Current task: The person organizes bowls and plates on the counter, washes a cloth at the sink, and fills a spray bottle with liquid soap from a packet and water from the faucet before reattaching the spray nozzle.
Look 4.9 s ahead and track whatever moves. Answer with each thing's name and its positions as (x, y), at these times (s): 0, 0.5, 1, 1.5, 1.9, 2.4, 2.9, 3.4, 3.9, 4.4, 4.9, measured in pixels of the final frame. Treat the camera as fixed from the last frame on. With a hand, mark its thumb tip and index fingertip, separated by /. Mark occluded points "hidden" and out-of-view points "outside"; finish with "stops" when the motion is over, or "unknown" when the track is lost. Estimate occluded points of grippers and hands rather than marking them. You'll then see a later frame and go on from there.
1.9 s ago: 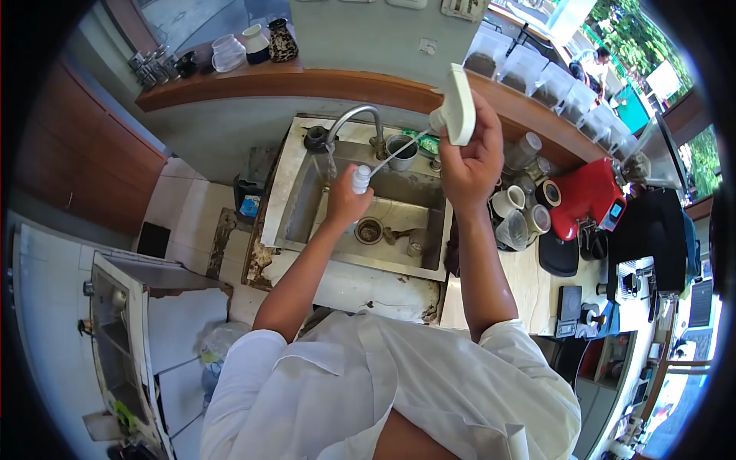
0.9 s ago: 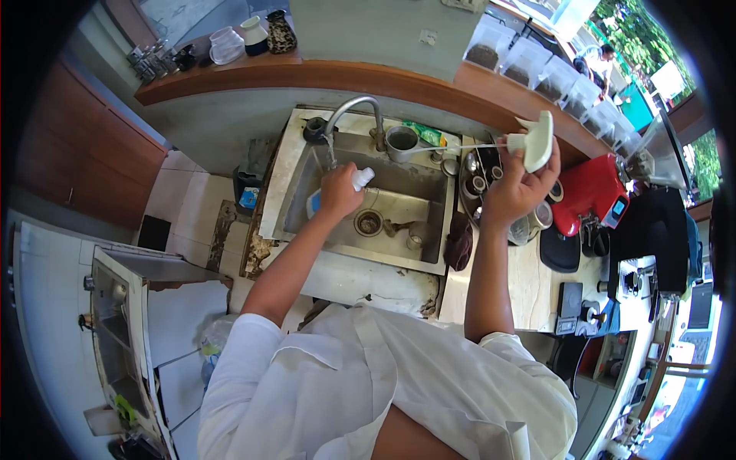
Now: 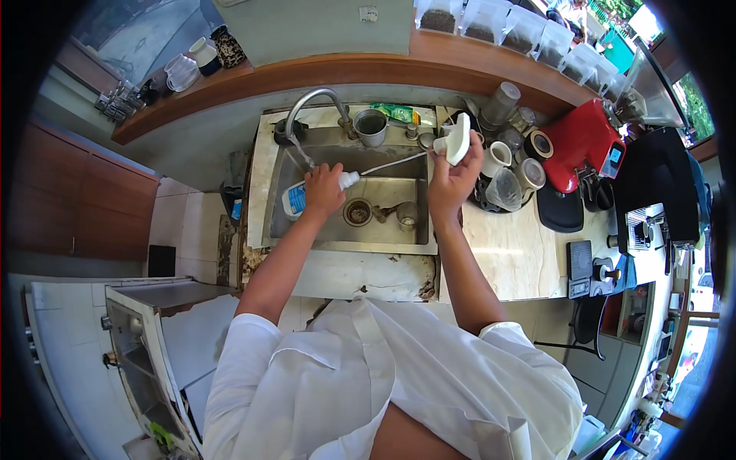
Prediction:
translucent spray bottle with blue label: (311, 193) (311, 195) (312, 196) (314, 185) (311, 172) (306, 169) stops
white spray nozzle with dip tube: (454, 141) (449, 136) (438, 136) (449, 136) (431, 182) (389, 197) (376, 205) stops
left hand: (339, 190)/(338, 173) (337, 190)/(336, 172) (338, 189)/(337, 173) (324, 173)/(315, 159) (317, 155)/(309, 148) (314, 160)/(307, 149) (317, 161)/(310, 149) (318, 165)/(312, 152) (318, 160)/(312, 148) stops
right hand: (443, 151)/(471, 132) (436, 145)/(461, 128) (427, 146)/(452, 127) (439, 142)/(462, 129) (424, 190)/(445, 174) (387, 213)/(388, 191) (377, 226)/(371, 204) stops

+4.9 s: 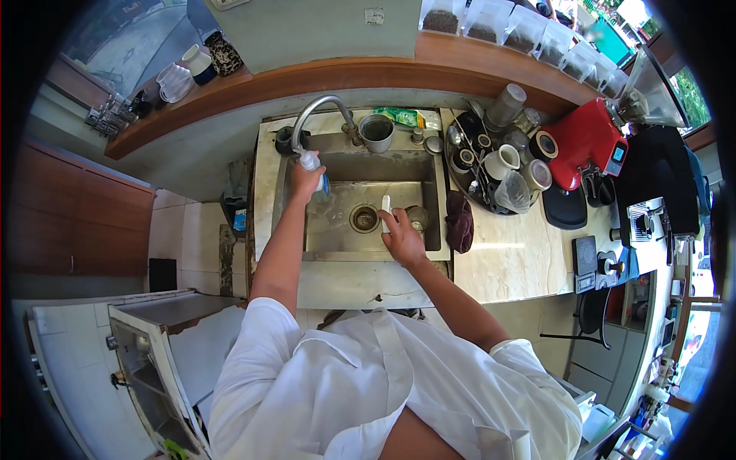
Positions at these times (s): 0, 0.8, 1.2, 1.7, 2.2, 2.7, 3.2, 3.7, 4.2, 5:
translucent spray bottle with blue label: (316, 175) (316, 175) (316, 176) (339, 200) (349, 205) (360, 203) (366, 208) (362, 212) (361, 206) (361, 201)
white spray nozzle with dip tube: (385, 214) (386, 214) (386, 214) (386, 214) (460, 175) (436, 169) (376, 174) (370, 151) (363, 135) (362, 142)
left hand: (324, 169)/(318, 154) (324, 168)/(318, 155) (324, 166)/(319, 154) (347, 190)/(345, 183) (363, 195)/(361, 190) (373, 195)/(370, 190) (385, 187)/(384, 174) (387, 177)/(387, 159) (387, 160)/(370, 143) (381, 166)/(354, 148)
right hand: (387, 236)/(381, 214) (387, 235)/(381, 213) (387, 236)/(381, 213) (387, 235)/(381, 213) (438, 187)/(460, 171) (420, 188)/(434, 170) (380, 190)/(376, 169) (372, 171)/(361, 142) (356, 168)/(374, 141) (356, 168)/(363, 148)

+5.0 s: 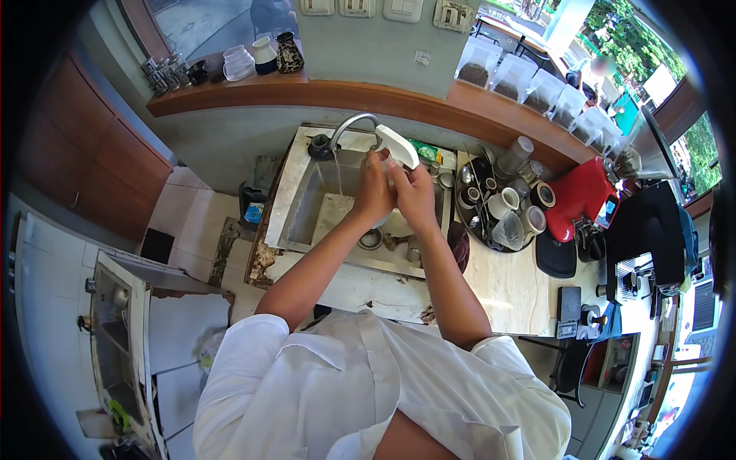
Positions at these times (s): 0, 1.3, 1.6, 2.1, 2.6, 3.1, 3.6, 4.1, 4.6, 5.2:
translucent spray bottle with blue label: (381, 200) (374, 211) (377, 212) (386, 194) (398, 221) (396, 226) (400, 241) (401, 246) (390, 239) (411, 187)
white spray nozzle with dip tube: (396, 147) (382, 152) (383, 158) (402, 133) (418, 164) (428, 156) (426, 184) (431, 199) (416, 195) (451, 153)
left hand: (403, 175)/(385, 155) (390, 177)/(369, 162) (392, 181)/(369, 169) (396, 207)/(382, 166) (410, 232)/(398, 217) (400, 250)/(405, 208) (405, 266)/(390, 226) (403, 266)/(391, 229) (392, 261)/(375, 229) (310, 245)/(294, 227)
right hand: (387, 164)/(395, 153) (369, 167)/(384, 169) (373, 175)/(374, 165) (394, 154)/(387, 148) (402, 164)/(398, 165) (413, 165)/(417, 175) (410, 189)/(413, 193) (412, 198)/(413, 203) (400, 195)/(399, 202) (441, 155)/(434, 164)

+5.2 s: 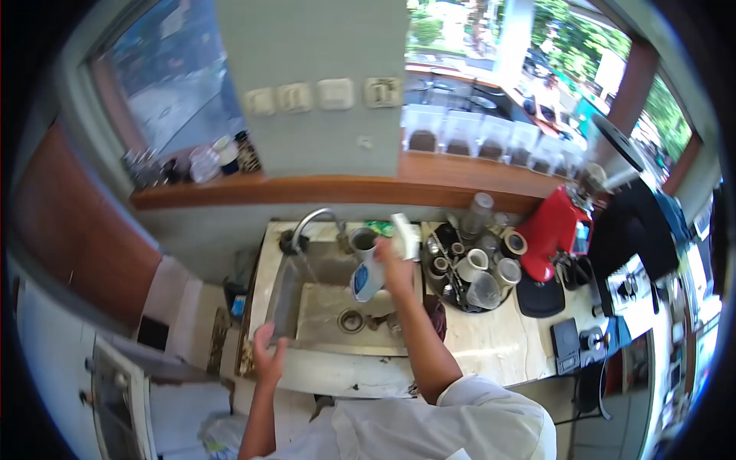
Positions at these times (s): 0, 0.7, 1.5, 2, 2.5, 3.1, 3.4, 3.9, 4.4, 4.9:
translucent spray bottle with blue label: (369, 277) (347, 263) (324, 303) (335, 290) (317, 289) (336, 291) (362, 267) (305, 277) (305, 288) (288, 273)
white spray nozzle with dip tube: (403, 236) (398, 227) (349, 271) (380, 275) (348, 256) (386, 243) (414, 265) (339, 226) (339, 239) (329, 247)
curved metal faucet spout: (314, 214) (314, 214) (335, 220) (324, 218) stops
left hand: (285, 342)/(269, 327) (269, 328)/(271, 326) (330, 259)/(333, 260) (312, 274)/(315, 282) (306, 276)/(317, 278) (296, 277)/(311, 287) (298, 270)/(319, 281) (297, 273)/(320, 278) (268, 260)/(315, 253) (287, 279)/(315, 269)
right hand: (393, 240)/(388, 250) (382, 224)/(382, 236) (335, 269)/(336, 279) (374, 262)/(369, 268) (331, 250)/(332, 258) (385, 241)/(373, 255) (416, 252)/(401, 259) (312, 246)/(315, 248) (319, 260)/(323, 255) (301, 254)/(302, 257)

